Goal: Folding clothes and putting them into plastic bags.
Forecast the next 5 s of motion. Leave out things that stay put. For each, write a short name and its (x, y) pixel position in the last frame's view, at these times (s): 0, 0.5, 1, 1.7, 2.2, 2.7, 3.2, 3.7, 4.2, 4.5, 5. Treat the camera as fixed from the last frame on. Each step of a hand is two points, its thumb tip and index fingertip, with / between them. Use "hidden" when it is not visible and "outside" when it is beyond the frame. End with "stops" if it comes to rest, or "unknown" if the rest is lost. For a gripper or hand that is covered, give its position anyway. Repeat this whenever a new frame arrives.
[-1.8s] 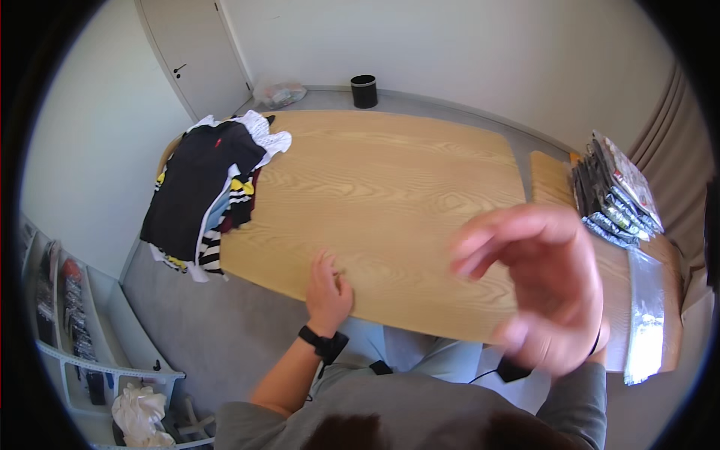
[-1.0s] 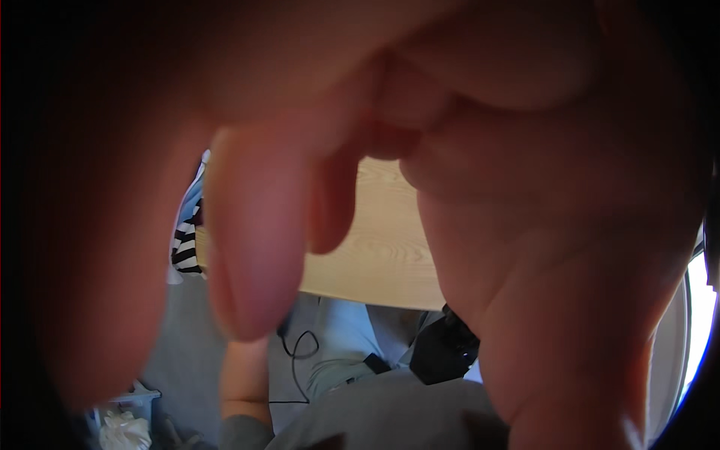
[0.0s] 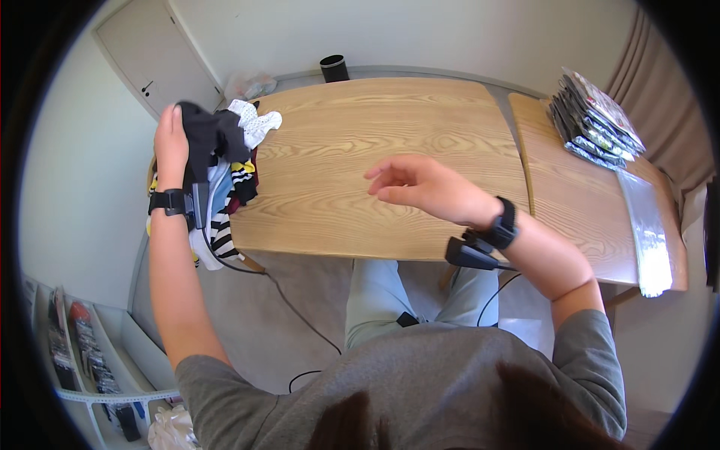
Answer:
black polo shirt: (205, 137) (407, 201) (485, 126) (441, 155) (461, 139) (455, 136) (443, 126) (494, 140) (440, 177) (445, 175) (472, 153)
left hand: (176, 108)/(175, 105) (186, 42)/(199, 31) (148, 78)/(157, 68) (363, 140)/(366, 118) (354, 245)/(360, 218) (335, 237)/(334, 233) (335, 237)/(335, 232) (326, 227)/(327, 212) unknown
right hand: (381, 195)/(370, 181) (440, 175)/(420, 183) (687, 121)/(663, 98) (500, 134)/(498, 131) (508, 253)/(508, 226) (471, 166)/(469, 150) (500, 132)/(491, 135) (531, 227)/(530, 220) (513, 184)/(519, 187) (521, 192)/(515, 174) (488, 134)/(492, 125)

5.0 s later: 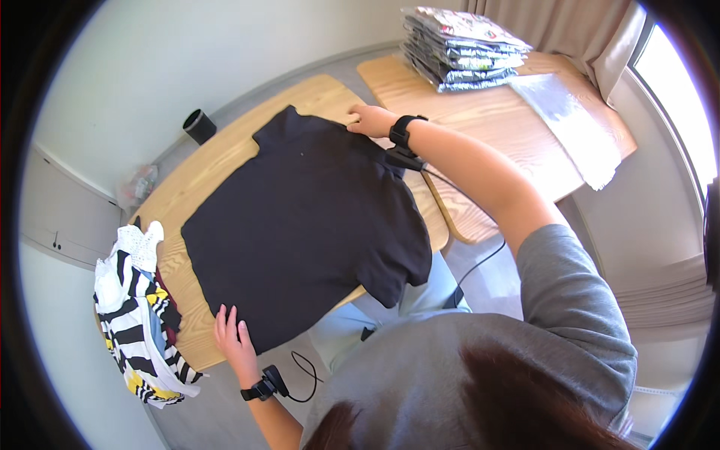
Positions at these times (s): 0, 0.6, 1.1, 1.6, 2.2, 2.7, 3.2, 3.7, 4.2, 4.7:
black polo shirt: (306, 223) (304, 228) (299, 235) (299, 253) (284, 231) (303, 217) (289, 198) (315, 210) (308, 230) (321, 224)
left hand: (240, 324)/(233, 309) (241, 321)/(234, 308) (282, 342)/(260, 325) (253, 370)/(253, 354) (216, 304)/(215, 298) (241, 266)/(234, 242) (357, 169)/(342, 160) (281, 177)/(270, 165) (242, 324)/(221, 303) (284, 235)/(283, 213)
right hand: (348, 129)/(348, 115) (362, 142)/(367, 137) (418, 272)/(411, 259) (444, 261)/(430, 259) (344, 168)/(349, 176) (424, 184)/(413, 177) (416, 208)/(400, 192) (400, 200)/(400, 191) (430, 208)/(433, 206) (429, 215)/(429, 209)

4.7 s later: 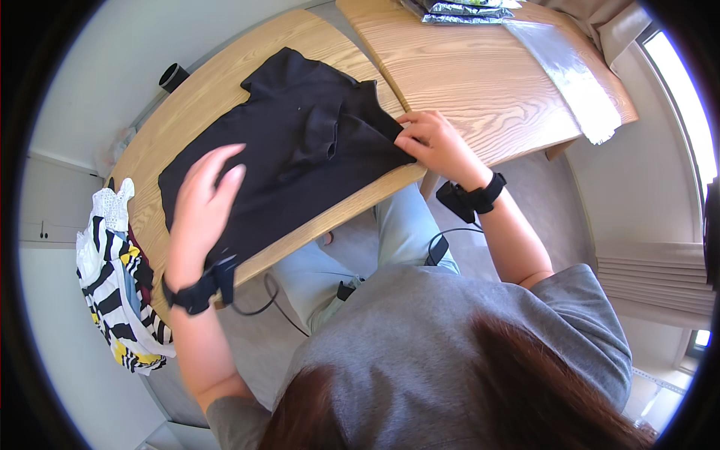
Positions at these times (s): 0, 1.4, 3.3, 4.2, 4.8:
black polo shirt: (281, 157) (292, 156) (284, 155) (272, 152) (263, 172)
left hand: (237, 170)/(236, 147) (255, 198)/(257, 192) (261, 165)/(256, 166) unknown
right hand: (403, 144)/(402, 138) (400, 154)/(408, 148) (358, 194)/(341, 173) (358, 193)/(339, 173) (316, 85)/(303, 60)

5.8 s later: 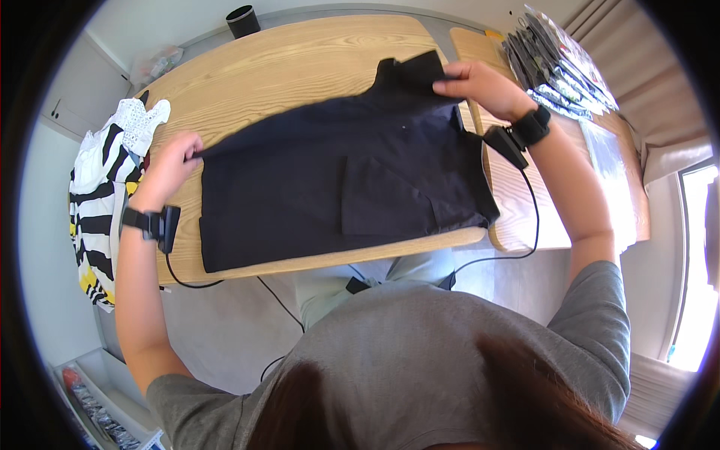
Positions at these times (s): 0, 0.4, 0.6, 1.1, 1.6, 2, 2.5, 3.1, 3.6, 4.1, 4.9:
black polo shirt: (338, 180) (355, 203) (366, 219) (386, 212) (373, 188) (369, 189) (367, 191) (365, 194) (364, 193) (365, 192) (341, 194)
left hand: (199, 163)/(197, 151) (260, 184)/(275, 143) (379, 192)/(409, 142) (422, 192)/(424, 184) (360, 155)/(355, 159) (360, 158)/(346, 159) (378, 200)/(384, 168) (342, 151)/(326, 144) (346, 152)/(330, 129) (352, 158)/(352, 132) (214, 194)/(192, 211)
right hand: (436, 91)/(426, 87) (442, 161)/(416, 142) (436, 184)/(410, 173) (464, 148)/(452, 132) (453, 134)/(449, 130) (452, 132)/(449, 127) (451, 133)/(449, 128) (437, 169)/(428, 136) (441, 130)/(444, 128) (445, 137)/(448, 130) (357, 244)/(362, 203)

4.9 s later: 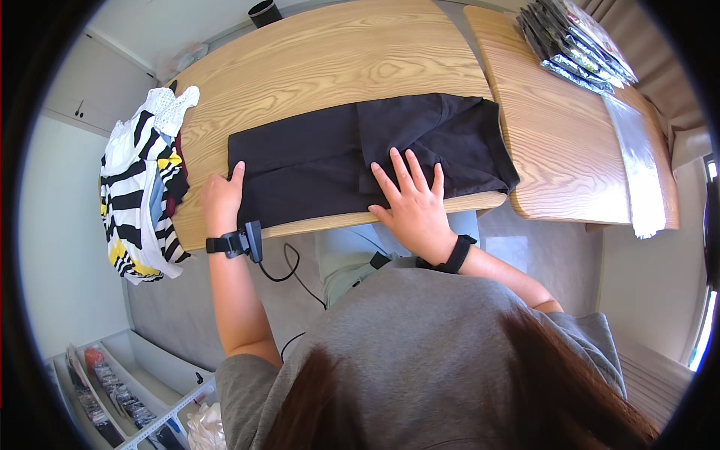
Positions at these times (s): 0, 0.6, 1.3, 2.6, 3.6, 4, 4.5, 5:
black polo shirt: (360, 157) (357, 161) (354, 164) (414, 152) (405, 147) (403, 144) (399, 149) (397, 137)
left hand: (242, 165)/(220, 183) (239, 177)/(226, 194) (235, 188)/(234, 196) (407, 115)/(401, 105) (361, 220)/(382, 194) (364, 224)/(392, 209) (368, 234)/(393, 219) (369, 237)/(394, 217)
right hand: (376, 206)/(379, 164) (387, 198)/(385, 160) (386, 196)/(387, 160) (473, 123)/(444, 124) (462, 127)/(471, 122) (465, 123)/(471, 114) (425, 85)/(436, 78) (419, 105)/(423, 84)

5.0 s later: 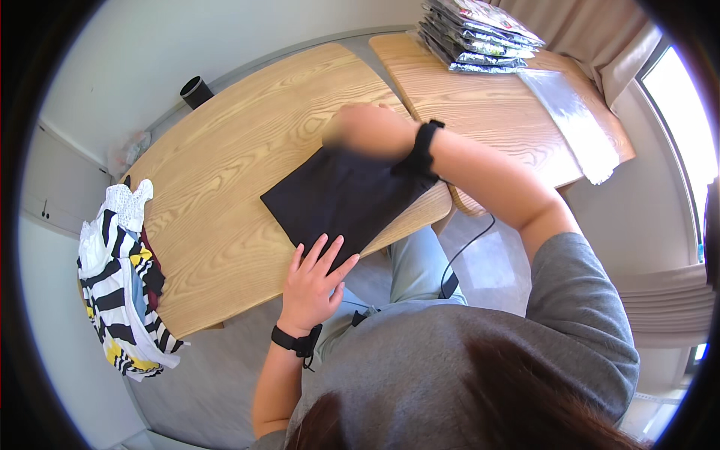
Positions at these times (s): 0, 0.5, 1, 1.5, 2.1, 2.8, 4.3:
black polo shirt: (343, 197) (343, 197) (343, 197) (343, 197) (343, 197) (343, 197) (456, 164)
clear plastic bag: hidden (589, 125) (575, 119) (580, 123) (468, 144) (291, 220) (251, 221)
left hand: (341, 282)/(358, 257) (334, 281)/(341, 250) (352, 270)/(340, 230) (356, 266)/(351, 227) (343, 262)/(326, 223) (263, 271)/(246, 251) (295, 280)/(281, 251)
right hand: (352, 148)/(351, 127) (489, 96)/(490, 86) (566, 143)/(568, 142) (577, 136)/(581, 140) (388, 144)/(383, 148) (392, 188)/(386, 177) (540, 161)/(510, 136)

